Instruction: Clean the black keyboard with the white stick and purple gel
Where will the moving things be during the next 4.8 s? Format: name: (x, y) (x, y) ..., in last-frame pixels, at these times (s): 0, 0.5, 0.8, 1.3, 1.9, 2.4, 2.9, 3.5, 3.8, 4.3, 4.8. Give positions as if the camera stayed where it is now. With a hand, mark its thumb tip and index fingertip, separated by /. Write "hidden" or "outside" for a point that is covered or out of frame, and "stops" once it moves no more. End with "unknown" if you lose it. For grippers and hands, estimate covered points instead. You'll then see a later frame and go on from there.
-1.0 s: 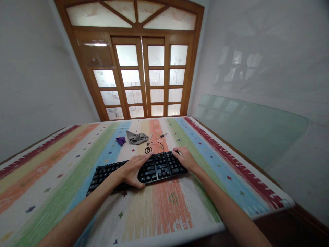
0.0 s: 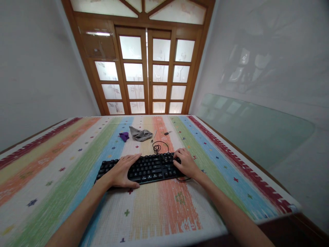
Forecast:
black wired keyboard: (143, 169) (144, 169) (144, 169) (144, 169) (146, 168) (146, 168) (154, 165) (154, 165) (154, 165) (153, 165) (154, 162)
right hand: (175, 160)/(175, 161) (181, 165)/(184, 164) (186, 155)/(190, 155) (202, 149)/(205, 150) (182, 154)/(179, 146) (179, 178)/(174, 150) (186, 175)/(181, 149) (190, 149)/(185, 143) (194, 146)/(186, 143) (188, 179)/(184, 147) (189, 173)/(185, 147)

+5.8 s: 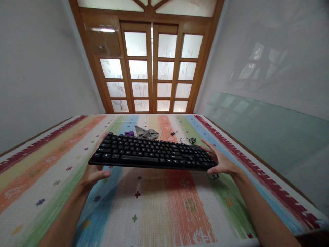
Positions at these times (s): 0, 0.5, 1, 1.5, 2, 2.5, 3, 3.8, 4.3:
black wired keyboard: (155, 153) (147, 149) (157, 145) (155, 146) (163, 151) (162, 154) (162, 153) (159, 154) (155, 151)
left hand: (109, 168)/(111, 137) (109, 147)/(98, 140) (130, 157)/(99, 135) (122, 157)/(93, 137) (129, 165)/(132, 149) (130, 172)/(133, 144) (130, 174)/(133, 144) (129, 173)/(134, 145) (128, 170)/(132, 144)
right hand: (208, 171)/(201, 140) (207, 153)/(193, 145) (206, 145)/(205, 143) (205, 146)/(204, 140) (208, 144)/(206, 146) (204, 147)/(211, 133) (185, 159)/(191, 141) (185, 160)/(189, 142) (188, 161)/(185, 148)

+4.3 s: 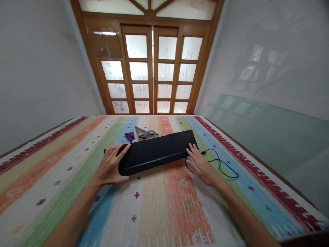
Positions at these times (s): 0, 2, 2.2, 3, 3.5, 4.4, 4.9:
black wired keyboard: (155, 152) (152, 159) (154, 158) (153, 167) (156, 168) stops
right hand: (187, 162)/(184, 149) (203, 158)/(191, 150) (203, 158)/(193, 150) unknown

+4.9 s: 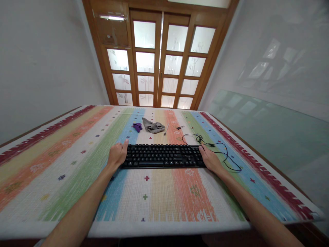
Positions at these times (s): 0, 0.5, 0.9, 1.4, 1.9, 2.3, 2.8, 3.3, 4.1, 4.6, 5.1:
white cleaning stick: (168, 128) (168, 128) (168, 128) (167, 131) (166, 136) (162, 133) (142, 148) (131, 145) (135, 146) (138, 145) (142, 146)
right hand: (199, 147)/(197, 146) (187, 144)/(184, 143) (169, 137)/(168, 137) (167, 132)/(165, 133) (167, 136)/(166, 137) (165, 134)/(163, 135) (151, 147)/(145, 148) (137, 145)/(133, 146) (142, 146)/(140, 146) (146, 147)/(144, 146) (152, 146)/(150, 146)

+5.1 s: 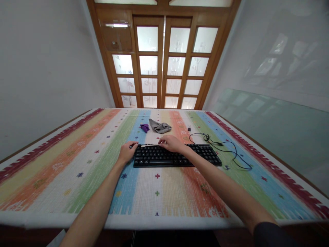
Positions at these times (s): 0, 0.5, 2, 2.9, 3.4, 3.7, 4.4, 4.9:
white cleaning stick: (151, 145) (156, 145) (186, 145) (199, 145) (204, 146) (206, 145) (203, 140) (185, 144)
right hand: (160, 145)/(158, 145) (166, 145)/(164, 146) (197, 145)/(194, 147) (210, 145)/(205, 146) (216, 145)/(210, 146) (217, 145)/(213, 145) (212, 140)/(211, 144) (193, 144)/(192, 147)

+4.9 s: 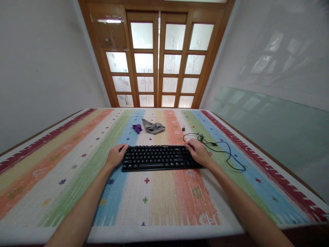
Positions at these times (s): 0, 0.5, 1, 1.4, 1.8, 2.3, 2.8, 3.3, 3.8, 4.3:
white cleaning stick: (177, 145) (143, 150) (132, 151) (134, 150) (135, 151) (140, 151) (147, 151) (154, 151) (162, 151) (172, 150)
left hand: (128, 145)/(129, 148) (124, 142)/(127, 145) (122, 140)/(128, 146) (124, 142)/(129, 148) (126, 145)/(129, 148) (129, 147)/(129, 148) stops
right hand: (186, 145)/(185, 148) (152, 148)/(152, 151) (141, 149)/(141, 151) (143, 150)/(142, 151) (144, 151)/(143, 153) (150, 150)/(148, 152) (157, 150)/(156, 151) (164, 150)/(162, 151) (172, 150)/(170, 151) (182, 150)/(180, 150)

